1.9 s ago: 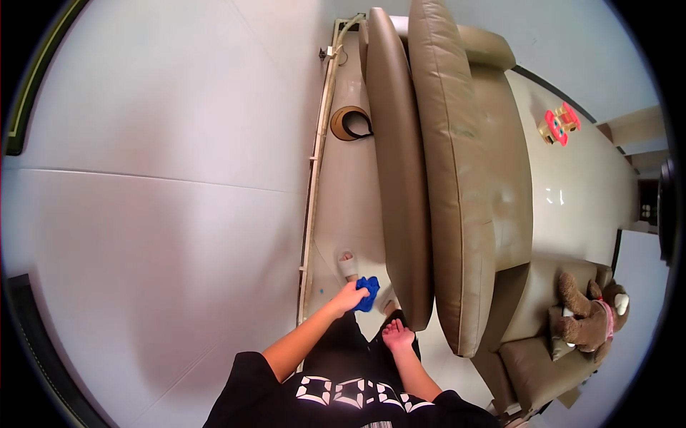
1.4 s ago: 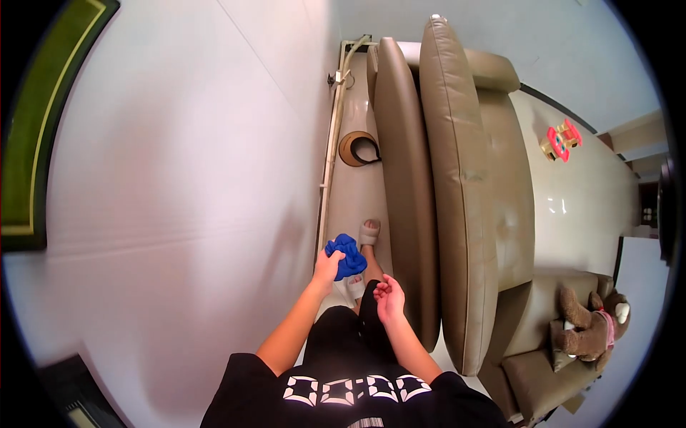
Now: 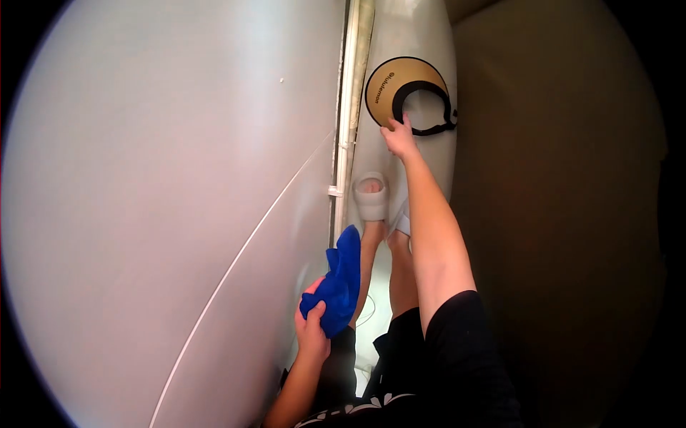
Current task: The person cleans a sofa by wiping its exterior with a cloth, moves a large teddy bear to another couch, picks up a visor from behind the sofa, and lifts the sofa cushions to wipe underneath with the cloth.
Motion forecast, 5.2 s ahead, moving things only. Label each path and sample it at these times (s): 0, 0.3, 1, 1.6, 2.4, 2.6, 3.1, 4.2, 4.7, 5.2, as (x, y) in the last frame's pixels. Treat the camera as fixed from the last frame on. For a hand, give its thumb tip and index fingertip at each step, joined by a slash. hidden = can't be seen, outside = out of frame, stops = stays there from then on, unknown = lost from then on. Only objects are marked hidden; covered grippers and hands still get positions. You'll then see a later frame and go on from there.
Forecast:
blue cloth: (337, 287) (348, 308) outside outside outside outside outside outside outside (517, 425)
tan and black sun visor: (407, 96) (404, 122) outside hidden outside outside outside (553, 398) stops
left hand: (323, 301)/(321, 279) (331, 311)/(332, 289) outside unknown
right hand: (382, 129)/(389, 119) (390, 149)/(396, 144) outside unknown

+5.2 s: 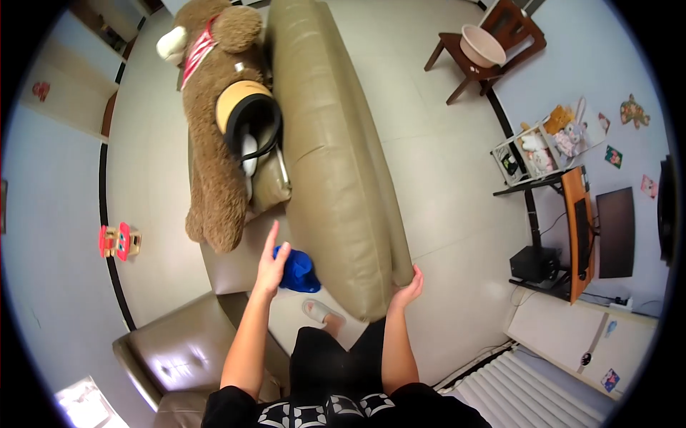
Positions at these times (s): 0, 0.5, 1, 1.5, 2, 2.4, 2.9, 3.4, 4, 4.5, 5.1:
blue cloth: (297, 270) (327, 199) (359, 143) (369, 127) (337, 376) outside outside outside outside outside (209, 409)
olive leather sofa with tufted seat: (188, 364) (188, 364) (188, 364) (188, 364) (188, 364) (188, 364) (188, 364) (188, 364) (215, 385) (214, 382) (196, 343)
olive leather sofa with teddy bear: (305, 177) (294, 178) (306, 128) (313, 120) stops
left hand: (289, 244)/(274, 221) (341, 187)/(315, 171) (378, 115)/(347, 109) (382, 95)/(339, 94) (319, 373)/(318, 359) outside outside outside outside outside (192, 404)/(205, 404)
right hand: (417, 273)/(413, 264) (434, 248)/(427, 240) (457, 179)/(450, 174) (463, 144)/(457, 146) (423, 217)/(420, 221) (312, 397)/(310, 391) outside outside outside outside/(270, 422) (231, 361)/(226, 356)

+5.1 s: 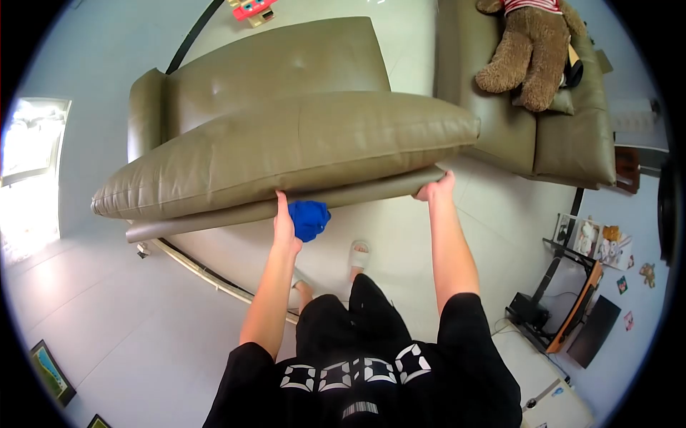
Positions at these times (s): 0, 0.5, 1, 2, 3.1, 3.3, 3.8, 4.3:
blue cloth: (309, 219) (311, 224) (192, 247) (313, 91) (371, 15) (360, 18) (369, 6) outside
olive leather sofa with tufted seat: (273, 139) (284, 124) (267, 123) (308, 56) (319, 21) (319, 23) (328, 13) outside
left hand: (279, 193)/(305, 208) (287, 206)/(288, 203) (230, 224)/(201, 197) (313, 81)/(293, 69) (372, 10)/(347, 4) (360, 14)/(338, 3) (367, 1)/outside outside
right hand: (444, 169)/(427, 162) (452, 134)/(439, 131) (421, 149)/(441, 161) (436, 9)/(462, 18) outside outside outside outside

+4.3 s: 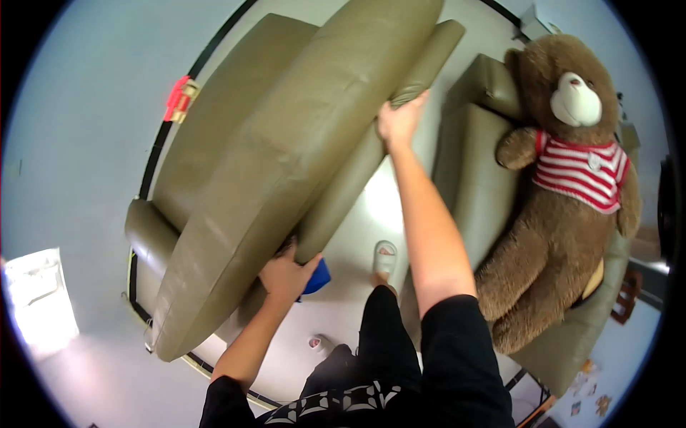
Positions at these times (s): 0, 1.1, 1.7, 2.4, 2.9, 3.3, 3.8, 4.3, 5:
blue cloth: (316, 278) (298, 339) (273, 297) (360, 180) (298, 309) (370, 158) (341, 175) (289, 257) (257, 332)
olive leather sofa with tufted seat: (279, 160) (248, 195) stops
left hand: (320, 256)/(293, 237) (298, 343)/(293, 328) (232, 338)/(225, 320) (300, 302)/(284, 268) (300, 303)/(284, 268) (297, 300)/(284, 267) (290, 309)/(268, 271) (274, 319)/(261, 292) (242, 346)/(260, 330)
right hand: (387, 100)/(433, 91) (331, 320)/(317, 308) (269, 305)/(297, 294) (352, 183)/(375, 170) (295, 294)/(305, 280) (352, 169)/(375, 156) (341, 189)/(369, 168) (288, 272)/(285, 259) (256, 343)/(254, 331)

